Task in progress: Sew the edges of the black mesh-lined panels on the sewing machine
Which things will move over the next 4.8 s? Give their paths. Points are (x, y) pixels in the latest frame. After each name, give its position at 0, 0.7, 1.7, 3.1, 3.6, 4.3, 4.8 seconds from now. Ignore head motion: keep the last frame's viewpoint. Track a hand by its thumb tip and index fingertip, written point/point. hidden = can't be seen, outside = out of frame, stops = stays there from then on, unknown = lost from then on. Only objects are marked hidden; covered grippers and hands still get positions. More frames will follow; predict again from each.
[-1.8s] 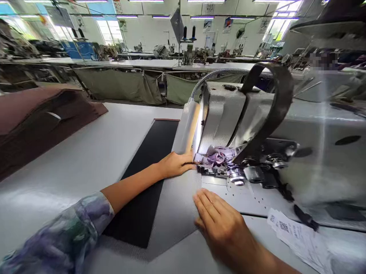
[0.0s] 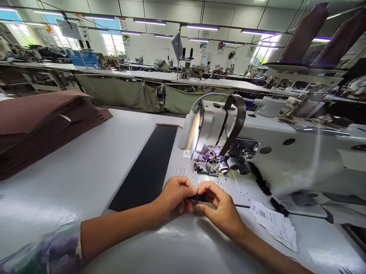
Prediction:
grey mesh-lined panel with black band and brown edging: (161, 167) (163, 165) (164, 164) (166, 159) (166, 153) (161, 160) (160, 157)
small black fabric tab: (200, 197) (195, 172) (196, 172) (197, 168) (198, 169) hidden hidden
left hand: (200, 192)/(192, 192) (189, 174)/(191, 171) (189, 179)/(197, 179) (192, 182)/(194, 177) (188, 174)/(190, 170) (156, 202)/(163, 192) (166, 202)/(161, 200)
right hand: (196, 206)/(200, 195) (201, 174)/(199, 173) (202, 173)/(198, 174) (205, 171)/(200, 169) (205, 177)/(199, 178) (186, 196)/(176, 192) (188, 186)/(185, 191)

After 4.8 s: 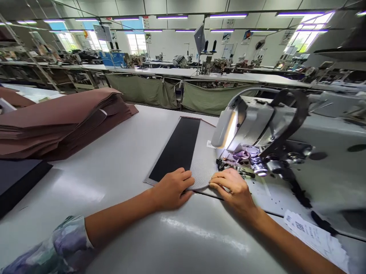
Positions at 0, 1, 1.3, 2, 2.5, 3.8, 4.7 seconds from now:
grey mesh-lined panel with black band and brown edging: (189, 151) (191, 148) (191, 147) (190, 148) (193, 144) (176, 167) (173, 173)
left hand: (192, 194)/(187, 191) (204, 185)/(220, 185) (204, 185)/(221, 184) (210, 182)/(217, 182) (210, 173)/(218, 174) (218, 179)/(222, 174) (213, 232)/(227, 202)
right hand: (214, 182)/(211, 186) (224, 178)/(221, 176) (239, 189)/(222, 176) (235, 185)/(218, 174) (240, 188)/(222, 174) (239, 199)/(221, 181) (220, 221)/(220, 227)

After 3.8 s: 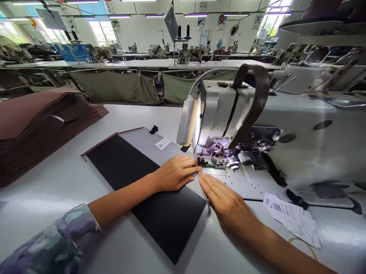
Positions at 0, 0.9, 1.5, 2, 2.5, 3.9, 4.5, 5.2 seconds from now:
grey mesh-lined panel with black band and brown edging: (150, 174) (145, 182) (144, 178) (145, 179) (143, 175) (145, 171) (147, 163) (151, 149)
left hand: (197, 178)/(201, 171) (193, 240)/(205, 203) (193, 236)/(203, 201) (193, 236)/(202, 196) (197, 244)/(201, 190) (193, 224)/(193, 229) (192, 205)/(192, 209) (192, 180)/(188, 183)
right hand: (219, 196)/(200, 179) (199, 227)/(199, 234) (197, 226)/(198, 233) (197, 228)/(199, 234) (192, 216)/(199, 222) (209, 210)/(202, 206) (210, 193)/(200, 186) (209, 177)/(199, 169)

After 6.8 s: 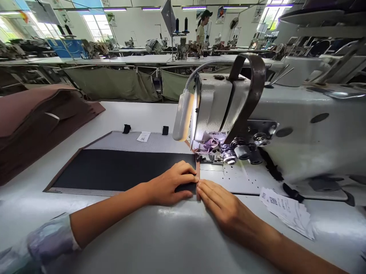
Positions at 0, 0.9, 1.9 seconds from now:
grey mesh-lined panel with black band and brown edging: (130, 164) (136, 154) (138, 148)
left hand: (193, 197)/(201, 185) (195, 178)/(202, 182) (194, 165)/(197, 172)
right hand: (208, 200)/(197, 191) (224, 192)/(206, 187) (217, 174)/(199, 165)

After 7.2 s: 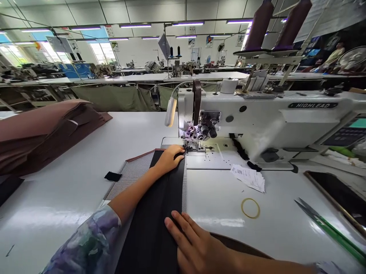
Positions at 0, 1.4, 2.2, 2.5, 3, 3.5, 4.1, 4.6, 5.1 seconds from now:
grey mesh-lined panel with black band and brown edging: (140, 213) (142, 200) (143, 198) (143, 198) (145, 194) (144, 195) (144, 196) (144, 196) (147, 193)
long black fabric strip: (160, 209) (164, 198) (164, 196) (164, 195) (165, 192) (164, 192) (164, 193) (165, 193) (168, 191)
right hand: (179, 253)/(182, 252) (188, 239)/(175, 223) (188, 234)/(174, 221) (186, 233)/(173, 220) (187, 232)/(174, 216) (187, 231)/(173, 215) (187, 233)/(174, 217) (189, 228)/(175, 215) (195, 223)/(180, 213)

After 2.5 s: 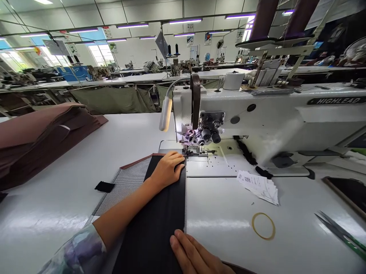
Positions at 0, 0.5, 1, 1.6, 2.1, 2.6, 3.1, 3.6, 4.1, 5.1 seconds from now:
grey mesh-lined panel with black band and brown edging: (136, 217) (138, 212) (137, 213) (137, 215) (137, 214) (141, 211) (142, 207) (140, 212) (139, 210) (138, 207)
long black fabric strip: (161, 212) (162, 208) (161, 208) (161, 209) (162, 210) (165, 207) (165, 205) (165, 210) (165, 207) (162, 206)
left hand: (182, 164)/(188, 163) (183, 162)/(188, 160) (183, 163)/(188, 160) (183, 163)/(188, 160) (183, 163)/(187, 159) (183, 163)/(187, 158) (185, 160)/(187, 157) (183, 171)/(186, 162) (183, 170)/(187, 161) (175, 173)/(186, 164)
right hand: (187, 266)/(172, 243) (188, 266)/(172, 239) (187, 266)/(172, 238) (188, 269)/(172, 241) (191, 262)/(174, 239) (198, 253)/(180, 236) (196, 244)/(184, 233) (194, 248)/(186, 233) (192, 246)/(185, 232) (190, 240)/(182, 227)

